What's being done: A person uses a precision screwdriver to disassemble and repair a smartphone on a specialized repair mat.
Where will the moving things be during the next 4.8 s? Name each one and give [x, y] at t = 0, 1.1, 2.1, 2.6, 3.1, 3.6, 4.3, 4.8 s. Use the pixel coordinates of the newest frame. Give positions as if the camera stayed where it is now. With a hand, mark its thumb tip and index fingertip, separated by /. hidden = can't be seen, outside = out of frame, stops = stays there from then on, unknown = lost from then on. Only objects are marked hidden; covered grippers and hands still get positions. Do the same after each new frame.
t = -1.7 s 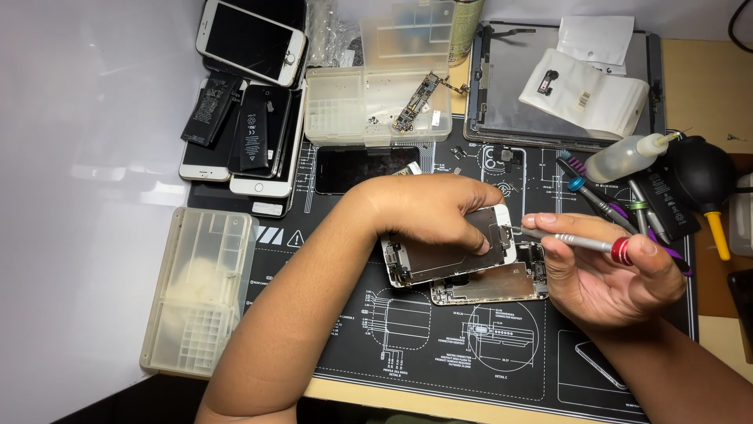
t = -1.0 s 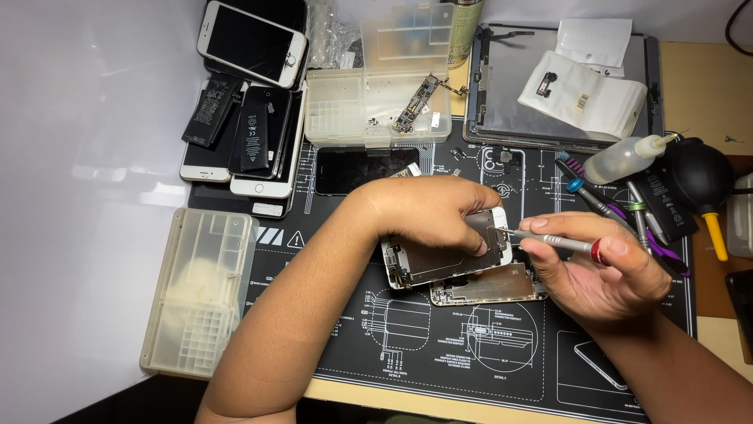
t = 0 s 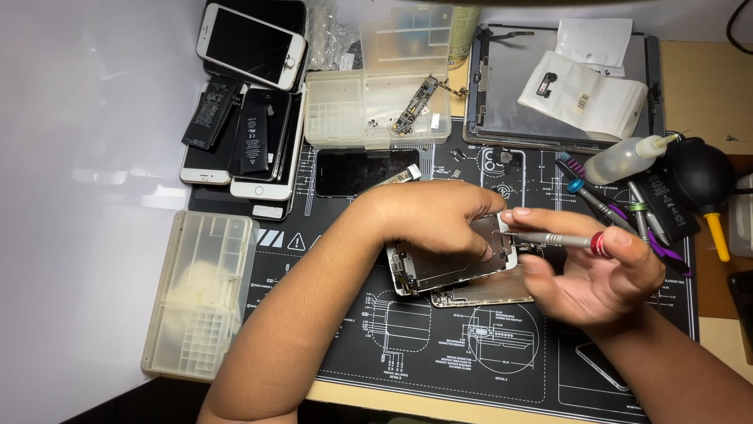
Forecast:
silver precision screwdriver with red cap: [559, 239] [574, 234] [606, 231] [618, 221] [616, 214] [609, 216] [594, 217] [604, 212]
white-framed phone display assembly: [453, 258] [453, 256] [456, 251] [462, 247] [458, 244] stops
left hand: [486, 253]/[498, 237] [488, 253]/[488, 237] [493, 250]/[513, 208] [516, 237]/[512, 229] [502, 223]/[508, 222] [492, 216]/[506, 216] [491, 214]/[505, 213] [501, 237]/[507, 226]
right hand: [527, 268]/[613, 244] [554, 241]/[632, 231] [567, 229]/[693, 222] [579, 214]/[709, 207] [580, 206]/[710, 197] [573, 214]/[691, 192] [561, 219]/[653, 189] [569, 216]/[677, 186]

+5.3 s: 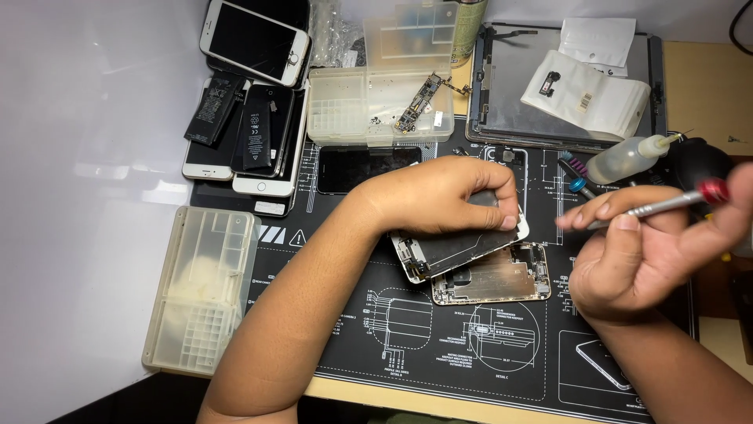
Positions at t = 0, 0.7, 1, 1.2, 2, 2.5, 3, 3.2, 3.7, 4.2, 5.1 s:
silver precision screwdriver with red cap: [647, 210] [568, 196] [574, 189] [574, 188] [574, 186] [576, 185] [574, 184] [571, 184] stops
white-framed phone display assembly: [459, 238] [475, 241] [482, 230] [482, 229] [482, 227] [485, 225] [484, 225] stops
translucent gridded inner lid of parts box: [337, 104] [337, 104] [337, 104] [337, 104] [339, 106] [340, 103] [342, 100] [341, 101] [345, 97] [345, 96] [332, 54]
left hand: [507, 222]/[509, 226] [503, 174]/[497, 166] [331, 122]/[333, 135] [331, 135]/[334, 139] [330, 138]/[327, 148] [332, 137]/[323, 152] [332, 136]/[322, 147] [334, 133]/[324, 146] [344, 128]/[327, 153] [335, 116]/[321, 147] [324, 70]/[317, 84]
right hand: [627, 217]/[743, 182] [539, 205]/[527, 189] [546, 196]/[532, 185] [545, 196]/[533, 185] [545, 189]/[530, 176] [547, 187]/[532, 174] [546, 188]/[529, 175] [543, 188]/[527, 176] stops

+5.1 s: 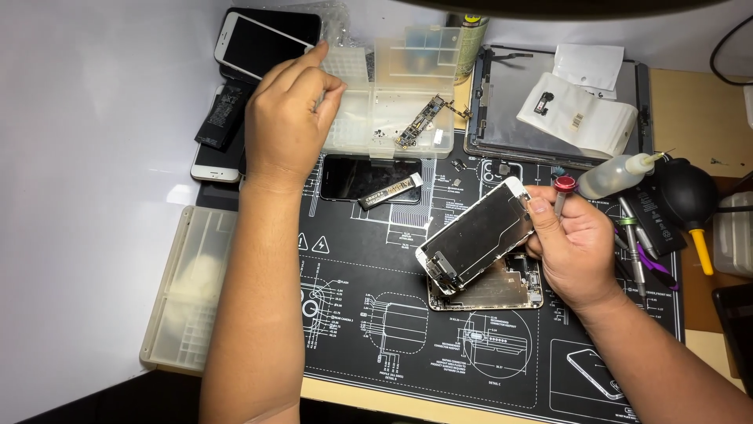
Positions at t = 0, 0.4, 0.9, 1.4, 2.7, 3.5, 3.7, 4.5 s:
silver precision screwdriver with red cap: [561, 197] [562, 197] [564, 196] [564, 196] [566, 197] [567, 197] [567, 197] [560, 213]
white-framed phone display assembly: [476, 236] [476, 236] [478, 234] [479, 235] [480, 233] [481, 232] [481, 232] [480, 253]
left hand: [335, 80]/[328, 93] [341, 93]/[333, 104] [345, 104]/[337, 109] [355, 125]/[360, 120] [361, 136]/[366, 132] [363, 141]/[371, 131] [361, 136]/[371, 127] [502, 229]/[505, 213]

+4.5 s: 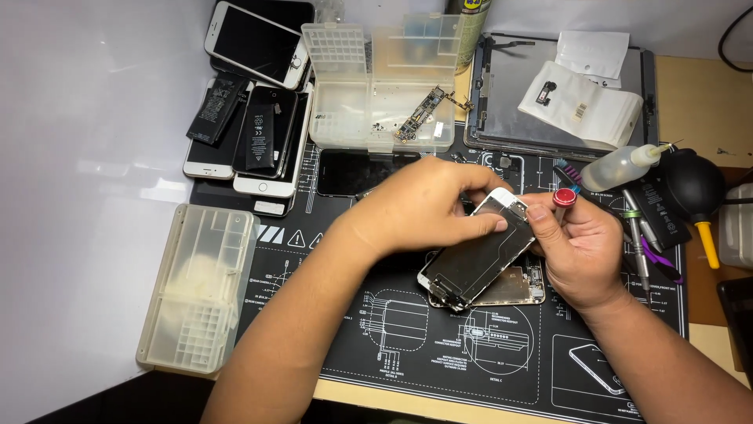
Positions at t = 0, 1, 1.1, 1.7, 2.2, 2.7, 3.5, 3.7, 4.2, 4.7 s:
silver precision screwdriver with red cap: [561, 208] [631, 237] [619, 234] [588, 230] [571, 241] [565, 234] [578, 224] [572, 227] [574, 222] [586, 222]
white-framed phone display assembly: [479, 251] [470, 231] [475, 235] [465, 246] stops
left hand: [502, 227]/[505, 210] [488, 192]/[492, 196] [493, 199]/[499, 198] [493, 210]/[502, 213] [490, 211]/[504, 213] [493, 214]/[500, 216] stops
right hand: [534, 208]/[522, 202] [593, 220]/[671, 194] [584, 224]/[731, 244] [552, 229]/[652, 236] [528, 236]/[623, 258] [554, 239]/[615, 244] [559, 227]/[640, 223] [535, 221]/[635, 226] [546, 226]/[636, 217] [556, 224]/[653, 218]

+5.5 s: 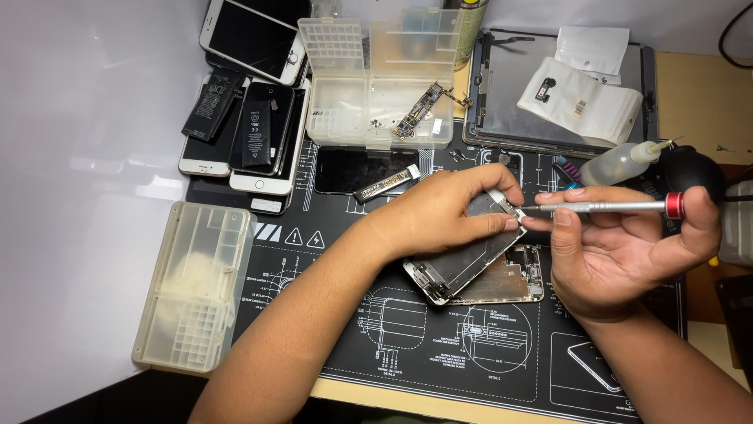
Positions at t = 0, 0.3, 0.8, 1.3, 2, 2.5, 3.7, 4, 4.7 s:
silver precision screwdriver with red cap: [602, 207] [603, 203] [598, 204] [581, 216] [586, 224] [589, 222] [601, 210] [621, 220] [595, 201]
white-framed phone display assembly: [465, 247] [466, 247] [470, 244] [470, 246] [469, 251] [469, 254] [468, 249] [466, 249] [501, 222]
left hand: [514, 227]/[514, 206] [514, 218]/[510, 218] [501, 187]/[498, 189] [505, 194]/[500, 195] [509, 201]/[507, 202] [511, 205]/[508, 208] [514, 219]/[513, 221] [513, 214]/[506, 219] [511, 183]/[515, 185]
right hand: [568, 205]/[691, 195] [568, 202]/[687, 186] [562, 205]/[675, 191] [544, 209]/[647, 215] [538, 217]/[651, 230] [558, 224]/[665, 222] [560, 210]/[678, 199] [581, 215]/[722, 216] [562, 193]/[549, 223]

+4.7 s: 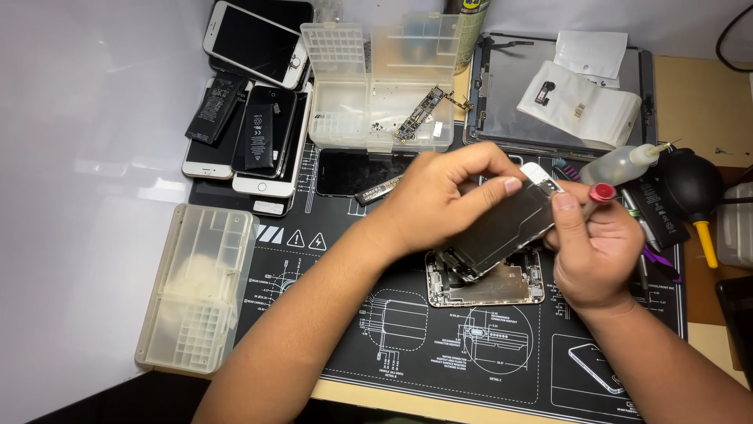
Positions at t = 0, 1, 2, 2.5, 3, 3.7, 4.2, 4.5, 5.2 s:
silver precision screwdriver with red cap: [594, 203] [604, 207] [601, 205] [600, 205] [579, 213] [571, 210] [563, 212] [566, 209] [571, 208]
white-framed phone display assembly: [501, 224] [504, 222] [503, 223] [503, 223] [492, 240] [489, 248] [484, 251] [486, 248] [489, 244]
left hand: [511, 185]/[515, 187] [344, 127]/[350, 123] [346, 128]/[357, 120] [347, 132]/[359, 121] [484, 182]/[487, 161] [513, 202]/[502, 193] [503, 208]/[493, 199] [505, 203]/[493, 198] [442, 154]/[458, 111]
right hand: [561, 195]/[549, 225] [572, 199]/[554, 204] [568, 197]/[554, 220] [570, 198]/[552, 205] [548, 209]/[538, 200] [543, 212]/[525, 204] [537, 215]/[515, 207] [539, 212]/[520, 206] [544, 212]/[523, 206]

